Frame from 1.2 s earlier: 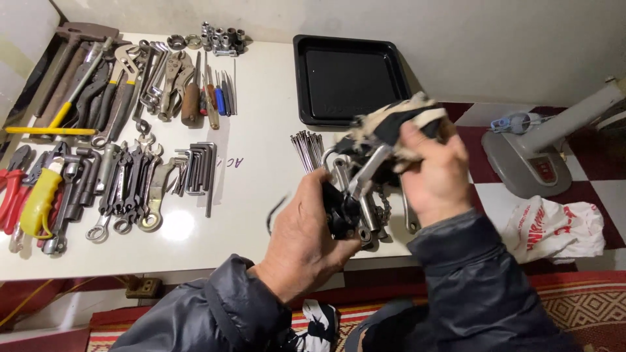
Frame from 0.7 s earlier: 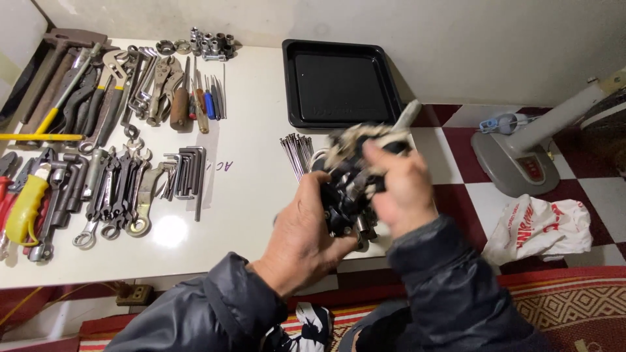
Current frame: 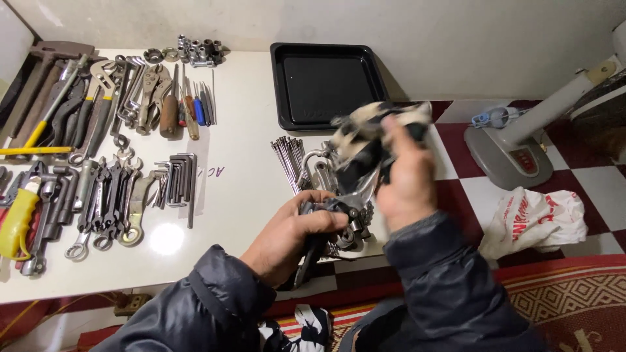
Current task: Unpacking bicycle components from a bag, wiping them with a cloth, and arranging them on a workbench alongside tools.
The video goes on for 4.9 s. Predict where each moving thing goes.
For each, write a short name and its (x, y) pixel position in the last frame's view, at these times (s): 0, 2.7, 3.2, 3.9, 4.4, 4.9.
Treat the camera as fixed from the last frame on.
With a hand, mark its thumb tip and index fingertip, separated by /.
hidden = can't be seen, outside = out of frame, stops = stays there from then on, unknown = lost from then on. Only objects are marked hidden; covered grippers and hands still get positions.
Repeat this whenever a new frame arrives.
black brake master cylinder with silver lever: (337, 210) hidden hidden (279, 222) (271, 228) (283, 226)
black and beige striped cloth: (377, 137) hidden hidden (377, 224) (359, 228) (325, 232)

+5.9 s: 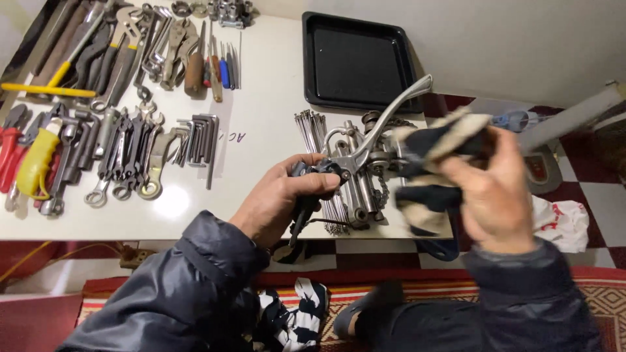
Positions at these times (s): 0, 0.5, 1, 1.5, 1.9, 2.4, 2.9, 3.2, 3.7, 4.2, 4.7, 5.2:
black brake master cylinder with silver lever: (328, 176) (332, 181) (338, 179) (344, 177) (342, 174) (347, 175) (345, 190) (357, 190) (344, 197) (345, 201) (351, 199) (353, 197)
black and beige striped cloth: (440, 161) (371, 187) (368, 165) (378, 172) (385, 150) (391, 143) (375, 153) (393, 147) (371, 164) (369, 165) (374, 175) (385, 178)
left hand: (334, 182)/(329, 160) (368, 191)/(351, 170) (371, 192)/(346, 164) (367, 163)/(344, 167) (365, 173)/(359, 165) (372, 171)/(365, 160) (351, 159)/(359, 165) (348, 154)/(363, 176) (342, 145)/(360, 173) (348, 145)/(361, 178) (354, 153)/(361, 178) (360, 156)/(366, 176)
right hand: (436, 156)/(462, 126) (362, 156)/(372, 140) (370, 164)/(384, 150) (392, 136)/(400, 137) (419, 131)/(423, 123) (386, 145)/(398, 130) (362, 175)/(363, 158) (386, 148)/(389, 134) (357, 182)/(361, 168) (355, 185)/(359, 171) (367, 171)/(376, 159) (390, 145)/(396, 132)

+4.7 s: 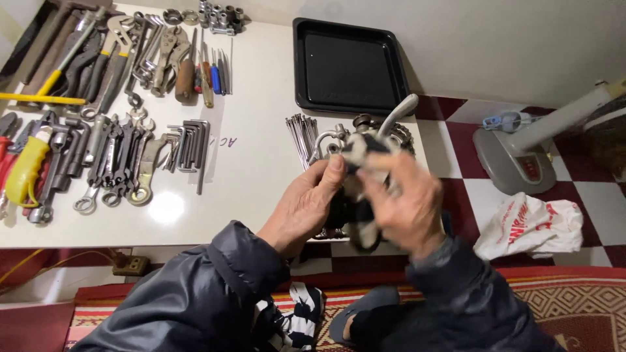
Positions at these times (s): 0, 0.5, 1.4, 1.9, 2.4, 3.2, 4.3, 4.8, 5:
black brake master cylinder with silver lever: (342, 200) (343, 198) (349, 213) (363, 219) (360, 218) (357, 217) (342, 191) (342, 181) (339, 182)
black and beige striped cloth: (364, 176) (376, 179) (402, 150) (442, 143) (425, 140) (417, 142) (386, 177) (363, 205) (360, 202)
left hand: (343, 155)/(352, 179) (348, 157)/(357, 177) (372, 181)/(369, 184) (375, 184)/(383, 198) (365, 177)/(379, 200) (363, 169)/(376, 209) (339, 156)/(351, 167) (350, 170)/(347, 166) (351, 172)/(344, 162)
right hand: (358, 172)/(366, 161) (380, 147)/(385, 134) (408, 129)/(427, 116) (455, 108)/(476, 107) (435, 117)/(454, 112) (417, 124)/(440, 115) (374, 174)/(378, 155) (348, 182)/(349, 164) (344, 184)/(349, 173)

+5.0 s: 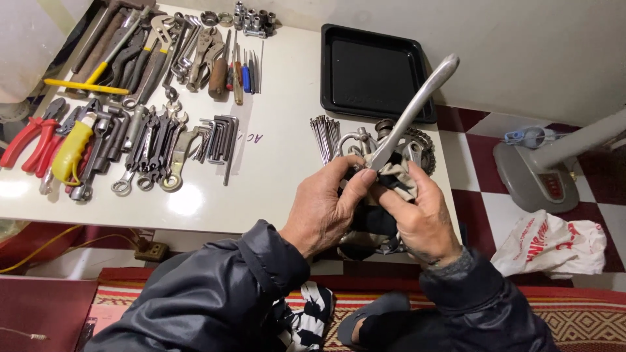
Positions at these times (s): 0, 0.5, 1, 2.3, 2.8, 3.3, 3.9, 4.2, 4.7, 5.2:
black brake master cylinder with silver lever: (362, 181) (365, 160) (358, 148) (383, 155) (394, 172) (394, 169) (384, 163) (386, 166) (382, 164) (394, 173)
black and beige striped cloth: (381, 200) (389, 158) (417, 154) (419, 169) (428, 189) (430, 185) (419, 171) (421, 182) (417, 166) (424, 183)
left hand: (375, 171)/(368, 162) (365, 139)/(368, 140) (353, 183)/(348, 155) (366, 178)/(359, 145) (380, 190)/(377, 157) (376, 188)/(376, 159) (378, 185)/(366, 164) (379, 189)/(371, 158) (375, 181)/(364, 145) (385, 193)/(378, 152)
right hand: (367, 183)/(372, 172) (391, 178)/(395, 160) (424, 149)/(448, 131) (429, 148)/(433, 135) (410, 141)/(414, 125) (420, 143)/(416, 137) (419, 146)/(422, 136) (424, 140)/(428, 137) (417, 142)/(421, 128) (412, 150)/(432, 140)

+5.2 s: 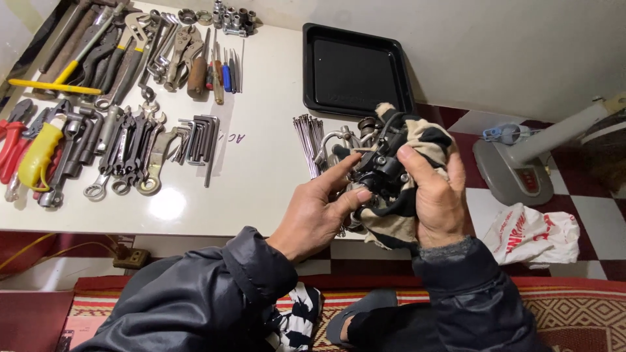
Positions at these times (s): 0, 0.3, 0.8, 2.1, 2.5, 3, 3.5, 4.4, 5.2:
black brake master cylinder with silver lever: (379, 171) (372, 168) (362, 149) (354, 171) (353, 168) (353, 164) (352, 168) (351, 156) (355, 155)
black and beige striped cloth: (409, 181) (403, 173) (392, 154) (373, 169) (375, 170) (377, 160) (372, 184) (378, 160) (379, 165)
left hand: (371, 191)/(363, 151) (365, 182)/(356, 144) (350, 161)/(344, 136) (352, 187)/(344, 150) (347, 185)/(338, 154) (349, 180)/(335, 156) (354, 188)/(343, 156) (349, 177)/(336, 153) (350, 176)/(338, 151)
right hand: (397, 148)/(415, 138) (395, 143)/(411, 131) (382, 150)/(377, 147) (360, 163)/(371, 148) (365, 173)/(364, 148) (375, 154)/(385, 139) (363, 154)/(371, 138) (383, 149)/(379, 133) (394, 152)/(398, 136)

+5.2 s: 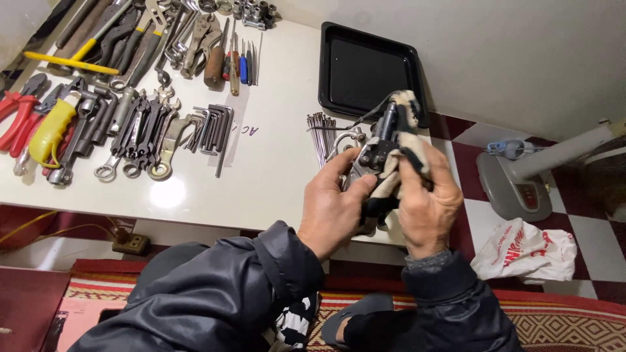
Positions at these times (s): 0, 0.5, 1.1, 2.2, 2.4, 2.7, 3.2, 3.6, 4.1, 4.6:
black brake master cylinder with silver lever: (375, 154) (381, 143) (377, 162) (397, 188) (397, 189) (387, 187) (322, 151) (279, 125) (257, 102) (264, 104)
black and beige striped cloth: (399, 166) (438, 169) (408, 181) (431, 189) (426, 187) (419, 197) (425, 178) (322, 199) (298, 206) (310, 196)
left hand: (368, 175)/(357, 150) (369, 166)/(358, 145) (387, 177)/(364, 155) (381, 187)/(383, 171) (378, 200)/(376, 166) (372, 182)/(362, 176) (329, 142)/(320, 161) (267, 106)/(295, 133) (238, 85)/(271, 101) (252, 86)/(273, 100)
right hand: (415, 155)/(421, 139) (469, 137)/(435, 121) (423, 145)/(412, 136) (439, 154)/(435, 153) (430, 166)/(426, 154) (417, 175)/(413, 159) (450, 146)/(449, 135) (318, 183)/(319, 167) (316, 187)/(314, 175) (426, 145)/(425, 144)

